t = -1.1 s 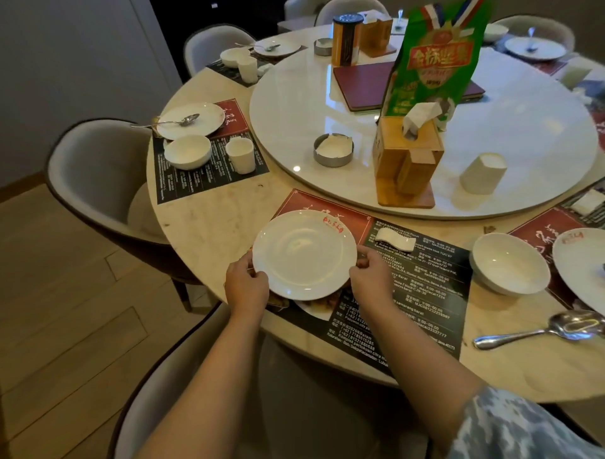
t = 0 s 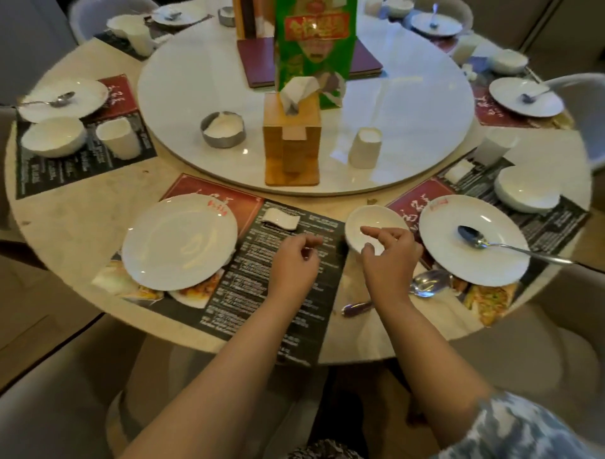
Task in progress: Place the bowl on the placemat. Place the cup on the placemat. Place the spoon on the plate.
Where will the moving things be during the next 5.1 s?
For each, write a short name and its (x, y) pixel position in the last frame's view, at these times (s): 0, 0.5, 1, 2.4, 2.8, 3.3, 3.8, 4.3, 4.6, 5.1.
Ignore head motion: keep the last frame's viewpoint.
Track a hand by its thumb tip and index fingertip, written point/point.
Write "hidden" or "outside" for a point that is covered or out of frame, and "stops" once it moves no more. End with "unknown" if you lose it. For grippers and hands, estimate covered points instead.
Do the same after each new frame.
small white bowl: (375, 230) (373, 237) (283, 269) (270, 274) stops
white ceramic cup: (365, 149) (365, 149) (365, 149) (362, 145) (370, 146) (339, 204) (323, 219) stops
metal spoon: (406, 292) (406, 292) (406, 292) (406, 292) (406, 292) (406, 292) (406, 292) (406, 292) (406, 292) (389, 302)
left hand: (316, 249)/(323, 237) (350, 248)/(344, 222) (259, 282)/(249, 260) (359, 154)/(354, 141) (340, 165)/(344, 170) (327, 192)/(324, 185) (308, 212)/(310, 201) (356, 276)/(370, 270) (375, 304)/(372, 287) (370, 316)/(365, 308)
right hand: (369, 244)/(363, 227) (398, 243)/(391, 225) (312, 269)/(303, 255) (366, 152)/(363, 123) (372, 155)/(389, 127) (330, 221)/(342, 187) (313, 233)/(328, 204) (394, 291)/(394, 268) (392, 335)/(420, 302) (389, 343)/(417, 309)

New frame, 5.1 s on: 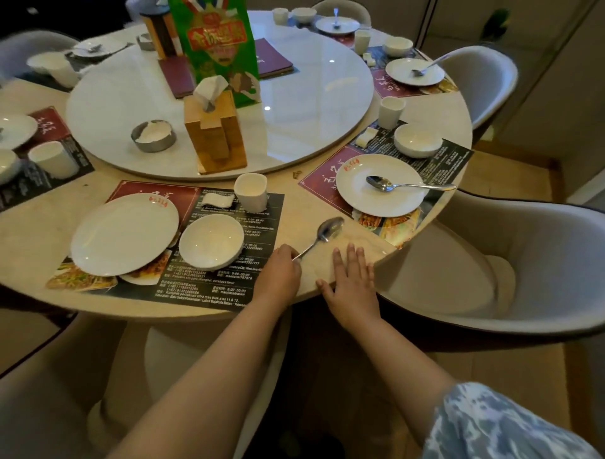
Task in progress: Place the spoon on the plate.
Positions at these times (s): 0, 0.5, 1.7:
metal spoon: (314, 243) (142, 249) (105, 258)
left hand: (299, 256)/(297, 253) (136, 274)/(138, 271) (84, 289)/(85, 277)
right hand: (319, 275)/(339, 244) (194, 296)/(193, 275) (144, 294)/(146, 266)

